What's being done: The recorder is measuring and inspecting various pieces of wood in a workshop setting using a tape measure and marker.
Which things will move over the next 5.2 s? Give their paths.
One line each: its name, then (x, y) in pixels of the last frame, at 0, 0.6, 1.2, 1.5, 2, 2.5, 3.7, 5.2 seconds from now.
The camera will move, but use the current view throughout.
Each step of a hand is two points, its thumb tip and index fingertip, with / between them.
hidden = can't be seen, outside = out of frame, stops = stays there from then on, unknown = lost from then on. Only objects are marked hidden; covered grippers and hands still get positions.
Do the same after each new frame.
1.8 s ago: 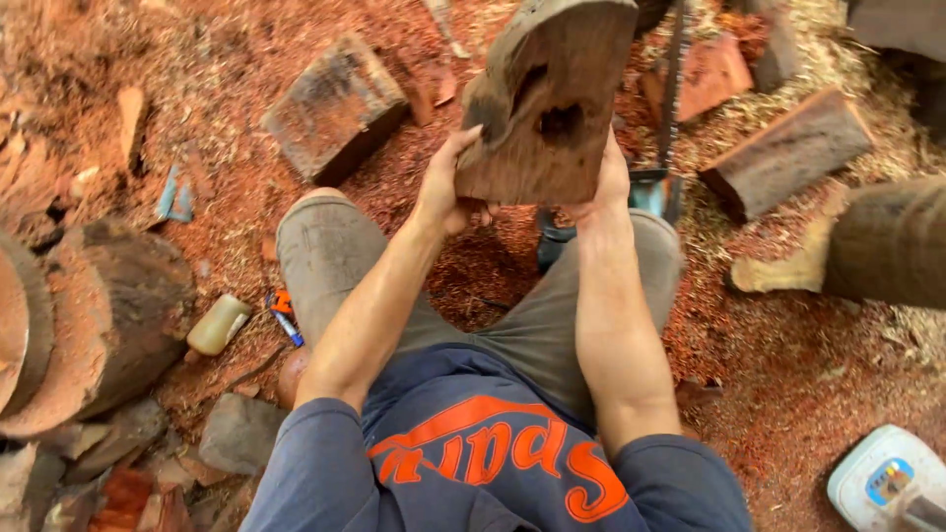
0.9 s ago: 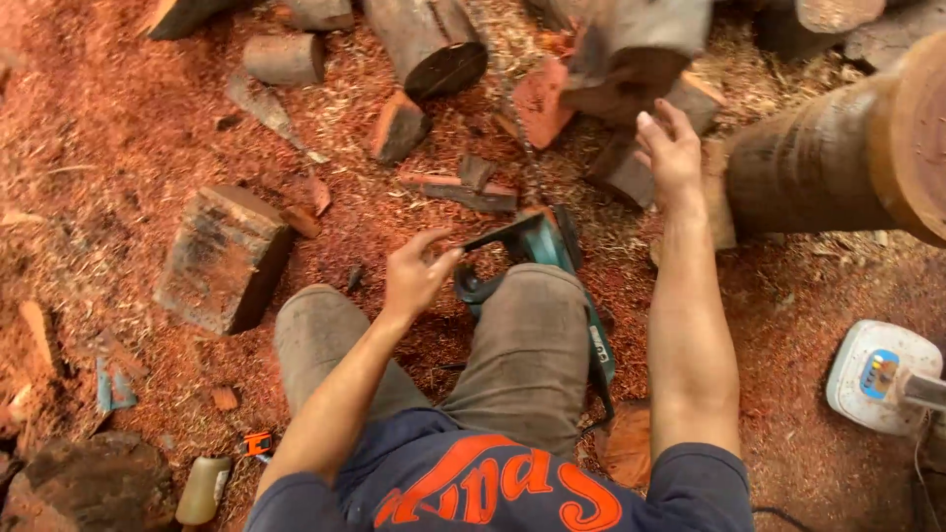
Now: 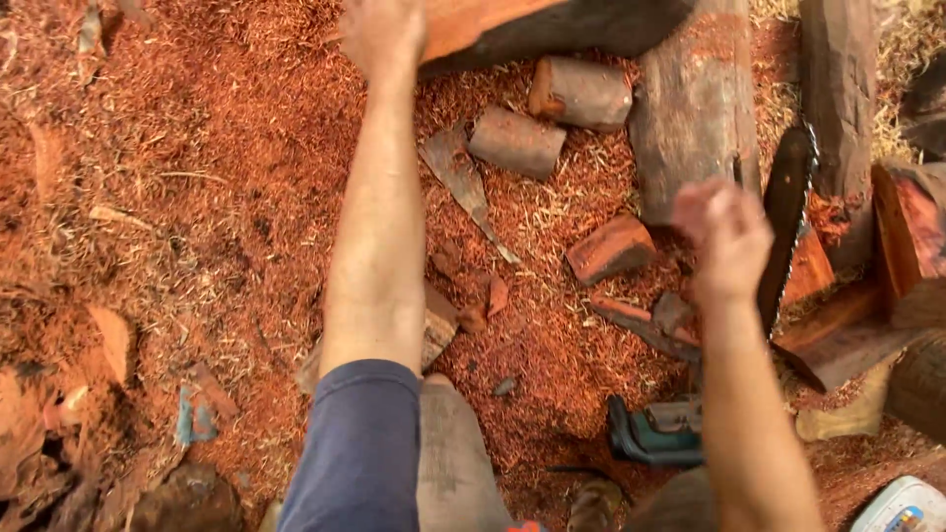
long reddish wood slab: (518, 65) (596, 58) (431, 214) (443, 193) (503, 246) (560, 350) (563, 381) (648, 314)
right hand: (712, 195)/(702, 185) (736, 14)/outside (508, 308)/(547, 270) (487, 191)/(522, 160) (533, 284)/(564, 238) (638, 376)/(644, 339) (605, 481)/(601, 471) (600, 352)/(606, 342)

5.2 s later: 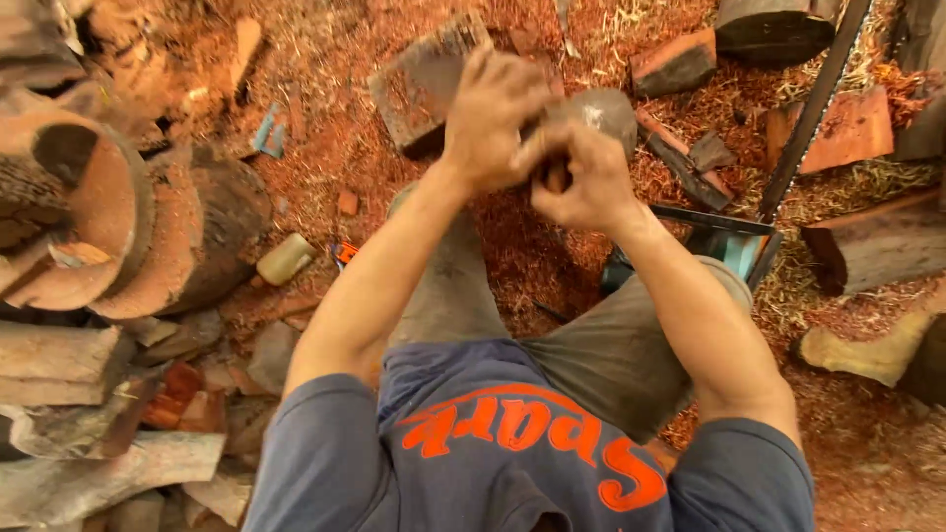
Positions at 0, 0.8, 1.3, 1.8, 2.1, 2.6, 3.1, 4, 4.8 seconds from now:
long reddish wood slab: (584, 126) (599, 134) (604, 119) (610, 103) (523, 157) (529, 143) (526, 147) (554, 163) (560, 165)
dark strip of bark: hidden (635, 161) (711, 229) hidden hidden hidden hidden hidden hidden
right hand: (541, 179)/(546, 164) (636, 155)/(651, 179) (770, 277)/(781, 264) outside (691, 100)/(685, 110) (657, 111)/(648, 130) (662, 111)/(636, 146) (634, 70)/(664, 82) (574, 163)/(585, 152)

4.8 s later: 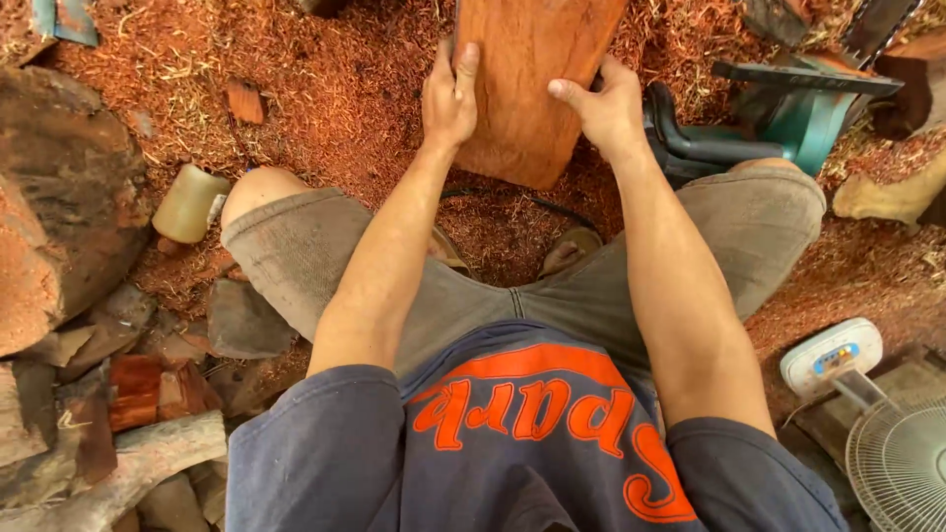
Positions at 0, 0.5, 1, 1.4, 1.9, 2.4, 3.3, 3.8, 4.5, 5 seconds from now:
long reddish wood slab: (532, 81) (556, 75) (538, 94) (527, 114) (535, 87) (488, 120) stops
orange and black tape measure: (264, 197) (264, 197) (264, 197) (264, 197) (264, 197) (264, 197) (264, 197) (247, 217) (372, 200) (383, 180)
left hand: (470, 53)/(449, 34) (486, 69)/(455, 52) (470, 102)/(455, 92) (457, 111)/(451, 103) (461, 138)/(454, 158) (355, 242)/(325, 198) (321, 306)/(345, 299) (272, 232)/(211, 219) (363, 232)/(354, 173) (405, 182)/(398, 169)
right hand: (554, 84)/(567, 61) (572, 92)/(596, 55) (604, 68)/(609, 57) (633, 29)/(625, 30) (642, 24)/(623, 29) (613, 17)/(612, 13) (443, 205)/(435, 194) (466, 229)/(457, 212) (439, 227)/(431, 170) (529, 171)/(532, 162)

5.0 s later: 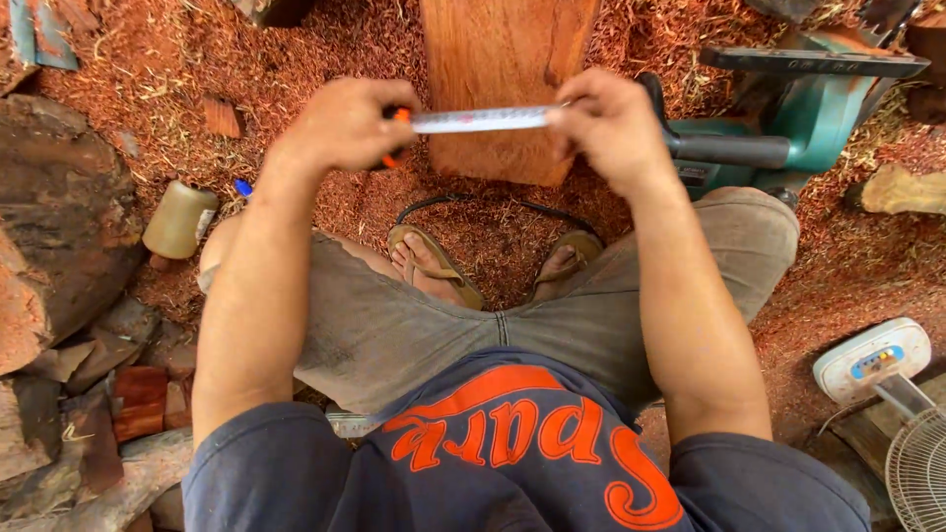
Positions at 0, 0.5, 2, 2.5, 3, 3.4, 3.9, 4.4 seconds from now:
orange and black tape measure: (396, 136) hidden hidden (515, 213) (501, 230) (506, 222) (502, 229) (505, 220)
left hand: (417, 134)/(411, 123) (387, 67)/(393, 64) (403, 56)/(397, 59) (506, 177)/(507, 189) (494, 200)/(502, 203) (491, 199)/(492, 183) (490, 202)/(492, 185) (490, 198)/(494, 191)
right hand: (548, 119)/(550, 110) (590, 73)/(593, 67) (592, 67)/(591, 62) (562, 29)/(556, 40) outside/(597, 16) outside/(626, 6) outside/(618, 13) (569, 12)/(569, 26)

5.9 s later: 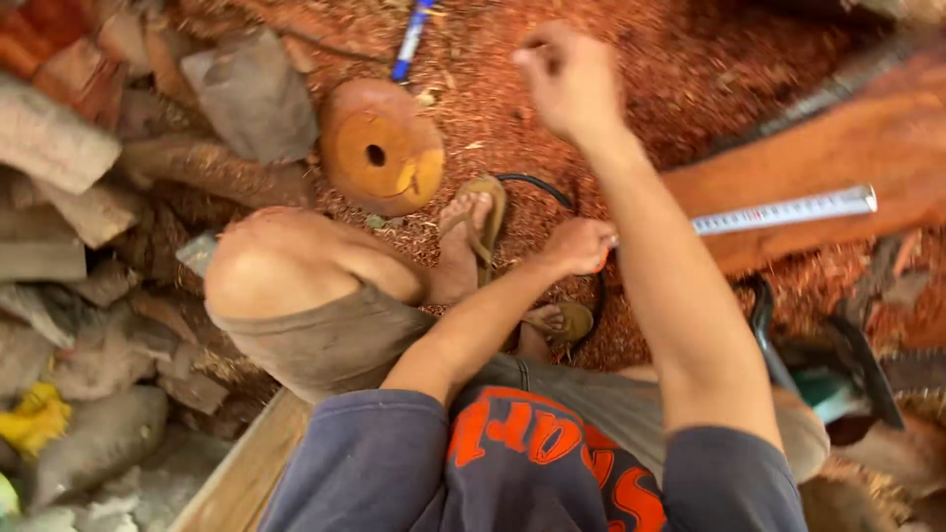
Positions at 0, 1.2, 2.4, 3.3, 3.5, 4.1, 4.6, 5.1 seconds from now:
orange and black tape measure: (608, 248) (588, 231) (575, 234) (569, 234) (566, 209) (587, 69) (544, 71) (544, 71)
blue and white marker: (412, 38) outside outside (854, 233) outside (826, 215) outside (752, 305)
small blue marker cap: hidden hidden hidden hidden (870, 211) (917, 222) outside (720, 248)
left hand: (615, 243)/(618, 237) (602, 213)/(602, 217) (594, 215)/(591, 219) (584, 215)/(588, 212) (577, 182)/(580, 180) (609, 78)/(585, 29) (747, 182)/(706, 189) (729, 225)/(696, 248)
right hand: (530, 60)/(533, 49) outside outside (872, 206)/(878, 217) outside (834, 215)/(848, 197) (941, 245)/outside (713, 257)/(777, 283)

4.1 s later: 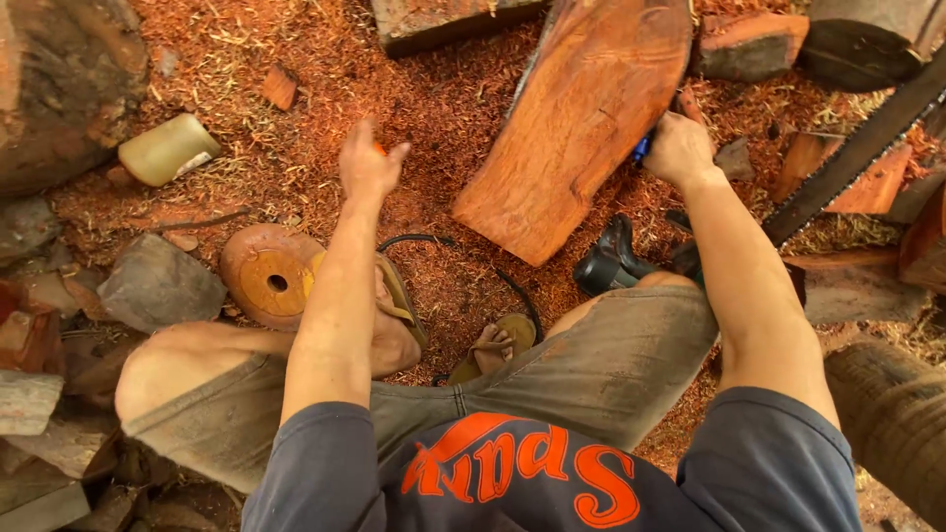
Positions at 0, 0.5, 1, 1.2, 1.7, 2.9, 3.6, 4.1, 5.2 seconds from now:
long reddish wood slab: (584, 126) (584, 126) (584, 126) (584, 126) (584, 126) (549, 127) (528, 109) (545, 110) (489, 139)
orange and black tape measure: (378, 151) (332, 174) (332, 174) (332, 174) (332, 174) (332, 174) (332, 174) (332, 174) hidden
blue and white marker: (647, 143) (772, 116) (612, 265) (661, 269) (579, 260) (329, 146) stops
small blue marker cap: (668, 124) (699, 115) (508, 235) (475, 196) (453, 221) hidden hidden hidden hidden
left hand: (405, 146)/(365, 123) (513, 172)/(502, 189) (505, 214)/(507, 241) (466, 186)/(474, 204) (445, 216)/(454, 218) (417, 176)/(429, 196) (222, 30)/(227, 1) (282, 44)/outside (219, 44)/outside
right hand: (644, 143)/(644, 125) (709, 126)/(736, 103) (507, 245)/(546, 241) (574, 275)/(594, 224) (520, 263)/(538, 248) (668, 16)/(644, 15) (734, 132)/(659, 72) (676, 129)/(633, 97) (596, 129)/(554, 88)

